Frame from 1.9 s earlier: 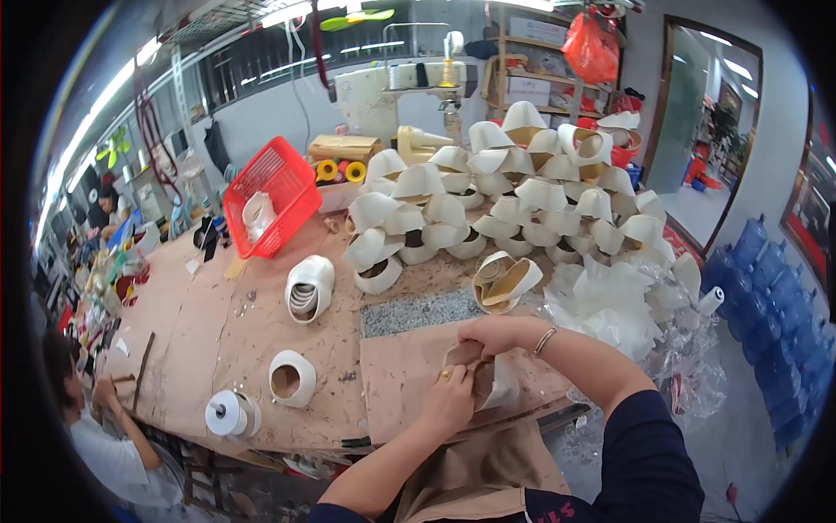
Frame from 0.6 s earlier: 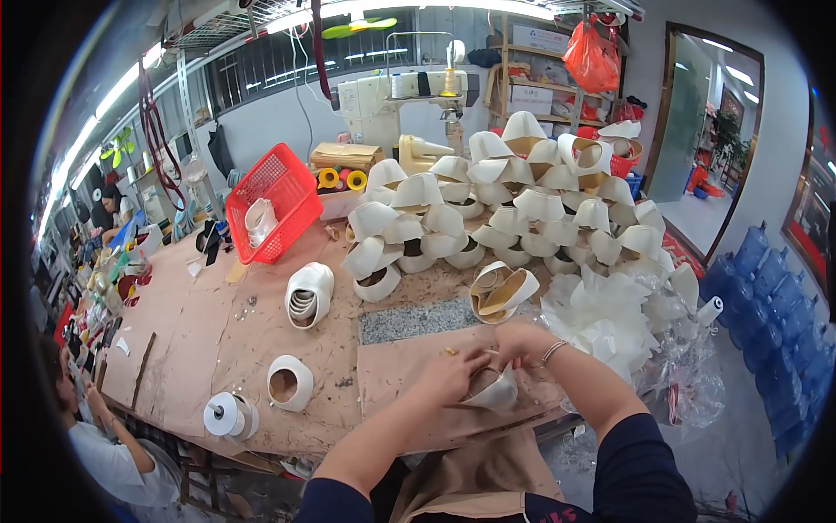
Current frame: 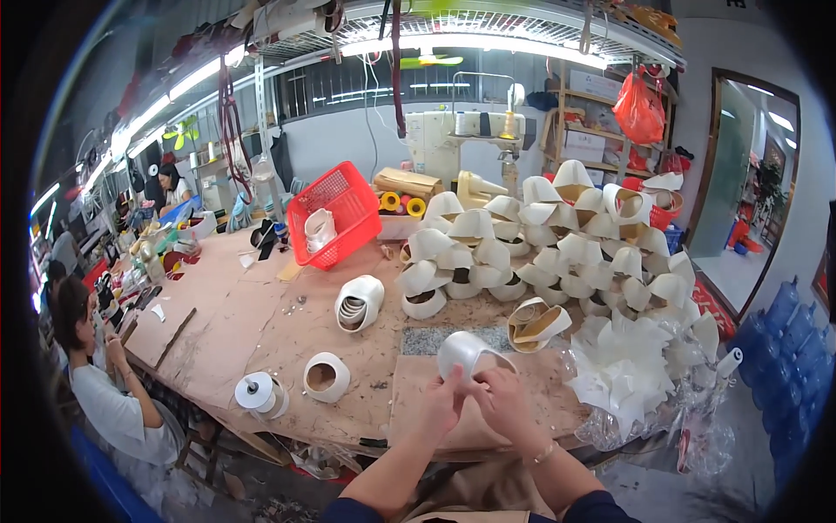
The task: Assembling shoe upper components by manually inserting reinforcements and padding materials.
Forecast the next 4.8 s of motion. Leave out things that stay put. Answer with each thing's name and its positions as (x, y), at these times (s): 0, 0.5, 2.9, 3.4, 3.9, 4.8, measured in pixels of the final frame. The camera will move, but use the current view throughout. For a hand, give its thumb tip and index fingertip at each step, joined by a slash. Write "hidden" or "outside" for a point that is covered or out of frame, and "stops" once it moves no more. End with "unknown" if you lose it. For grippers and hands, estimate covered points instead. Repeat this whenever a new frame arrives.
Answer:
white shoe upper with tan lining: (470, 358) (445, 377) hidden hidden hidden hidden
left hand: (451, 363)/(459, 360) (428, 344)/(436, 351) unknown
right hand: (474, 384)/(479, 384) (463, 419)/(464, 409) unknown

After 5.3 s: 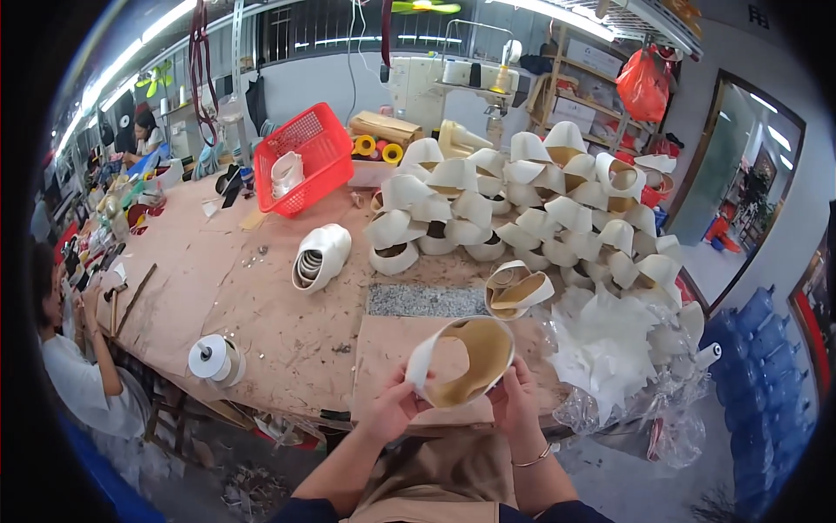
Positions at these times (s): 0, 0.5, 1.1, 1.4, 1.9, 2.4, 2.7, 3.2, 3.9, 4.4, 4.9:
white shoe upper with tan lining: (460, 362) (443, 361) (456, 368) (456, 368) (456, 368) (456, 368) (456, 368) (456, 368) (457, 371) (460, 376) (423, 355)
thin white reinforcement sheet: hidden hidden hidden hidden (659, 337) (588, 394) (491, 419) (466, 399) (470, 399) (467, 361) hidden
left hand: (401, 380)/(409, 357) (444, 357)/(426, 325) (596, 377)/(608, 359) (656, 346)/(665, 334) (656, 337)/(657, 335) (561, 395)/(566, 391) (465, 424)/(458, 417) (441, 406)/(437, 399) (459, 433)/(469, 405) (456, 385)/(459, 371) (431, 361)/(442, 354)
right hand: (501, 364)/(496, 351) (486, 392)/(492, 375) (670, 343)/(675, 337) (676, 330)/(677, 326) (670, 328)/(668, 327) (663, 337)/(675, 325) (507, 419)/(516, 393) (482, 395)/(488, 383) (487, 419)/(481, 402) (489, 353)/(477, 358) (451, 367)/(453, 353)

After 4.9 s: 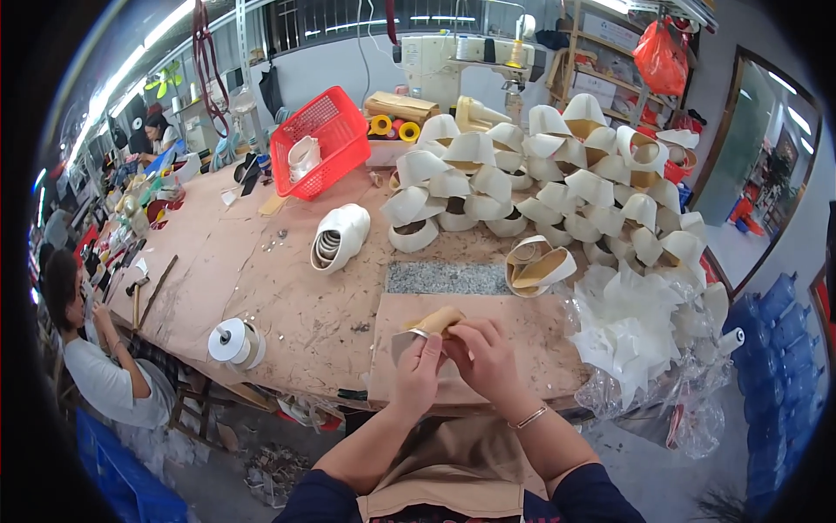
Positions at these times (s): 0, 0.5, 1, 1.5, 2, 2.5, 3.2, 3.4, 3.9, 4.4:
white shoe upper with tan lining: (430, 336) (435, 345) (418, 350) (424, 364) (428, 352) (437, 375) (478, 295) (481, 316) (467, 309) (465, 300)
left hand: (432, 341)/(445, 335) (404, 329)/(421, 336) (385, 351)/(401, 358) (380, 341)/(410, 334) (383, 335)/(411, 329) (396, 345)/(420, 345) (438, 345)/(445, 324) (443, 346)/(444, 333) (452, 340)/(452, 341) (453, 329)/(450, 331)
right hand: (452, 347)/(452, 332) (463, 353)/(451, 359) (464, 329)/(463, 317) (453, 358)/(454, 342) (435, 381)/(445, 354) (455, 367)/(450, 374) (475, 355)/(472, 349) (484, 364)/(481, 356) (487, 344)/(486, 339) (482, 328)/(485, 321)

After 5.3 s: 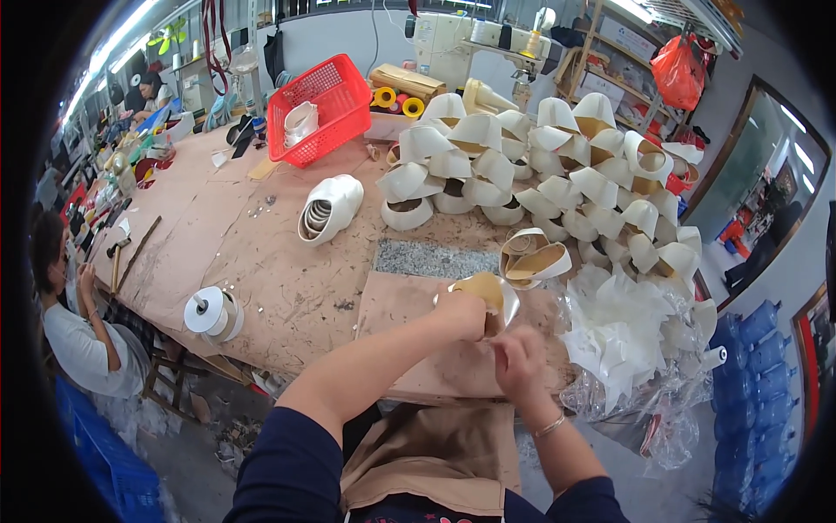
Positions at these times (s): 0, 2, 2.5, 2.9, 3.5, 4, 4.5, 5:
white shoe upper with tan lining: (483, 301) (448, 257) (473, 264) (453, 265) (464, 272) (445, 277) (438, 264) (455, 245)
left hand: (471, 334)/(471, 324) (422, 284)/(420, 284) (439, 283)/(435, 288) (429, 288)/(426, 289) (425, 286)/(426, 290) (417, 292)/(415, 294) (419, 273)/(424, 272) (431, 289)/(440, 280)
right hand: (492, 343)/(494, 320) (435, 308)/(442, 284) (455, 319)/(457, 299) (450, 313)/(451, 294) (430, 317)/(441, 299) (428, 317)/(435, 296) (480, 257)/(480, 252) (484, 251)/(482, 244)

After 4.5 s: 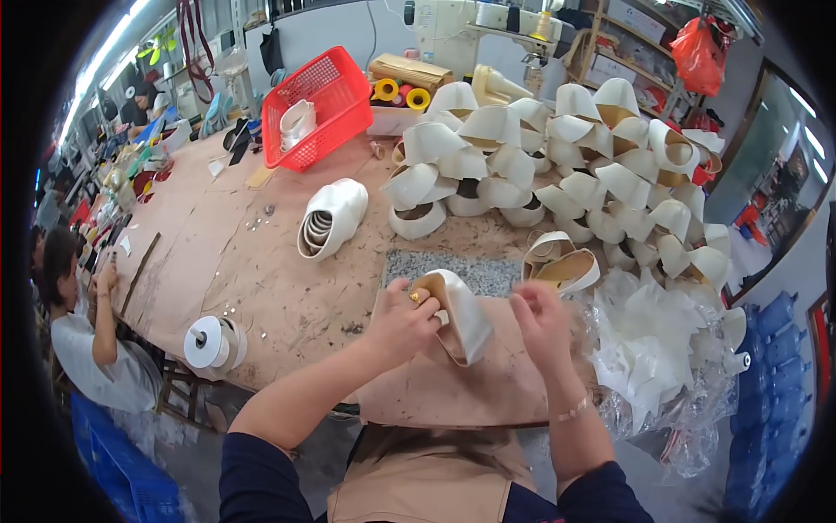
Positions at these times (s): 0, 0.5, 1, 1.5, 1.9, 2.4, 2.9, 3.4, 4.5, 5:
white shoe upper with tan lining: (452, 315) (473, 299) (470, 319) (480, 344) (483, 336) (481, 328) (470, 338) (488, 350) (497, 355) (508, 350)
left hand: (429, 326)/(435, 324) (445, 356)/(455, 348) (450, 374)/(454, 365) (453, 393)/(454, 385) (472, 407)/(469, 376) (490, 423)/(477, 364) (485, 437)/(474, 376) (494, 435)/(483, 375) (452, 396)/(453, 379) (498, 407)/(500, 388)
right hand: (503, 312)/(503, 303) (509, 306)/(505, 293) (483, 357)/(480, 346) (490, 381)/(491, 372) (495, 365)/(496, 362) (496, 352)/(496, 350) (508, 355)/(506, 348) (517, 368)/(518, 362) (472, 408)/(479, 382) (523, 369)/(510, 365)

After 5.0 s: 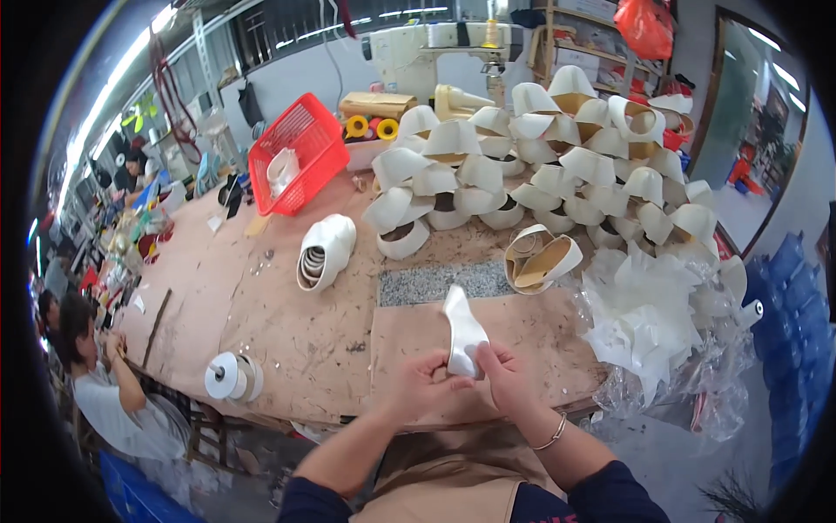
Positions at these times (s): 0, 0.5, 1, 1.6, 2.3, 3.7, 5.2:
white shoe upper with tan lining: (464, 333) (460, 326) (437, 373) (442, 373) (424, 371) (442, 350) (464, 273)
left hand: (466, 388)/(466, 370) (435, 374)/(425, 362) (425, 372)/(419, 367) (415, 369)/(412, 365) (429, 417)/(407, 376) (427, 360)/(436, 336) (422, 300)/(419, 283)
right hand: (478, 347)/(468, 347) (455, 361)/(459, 365) (447, 367)/(450, 362) (448, 366)/(457, 357) (412, 350)/(414, 349) (443, 331)/(438, 318) (495, 290)/(501, 288)

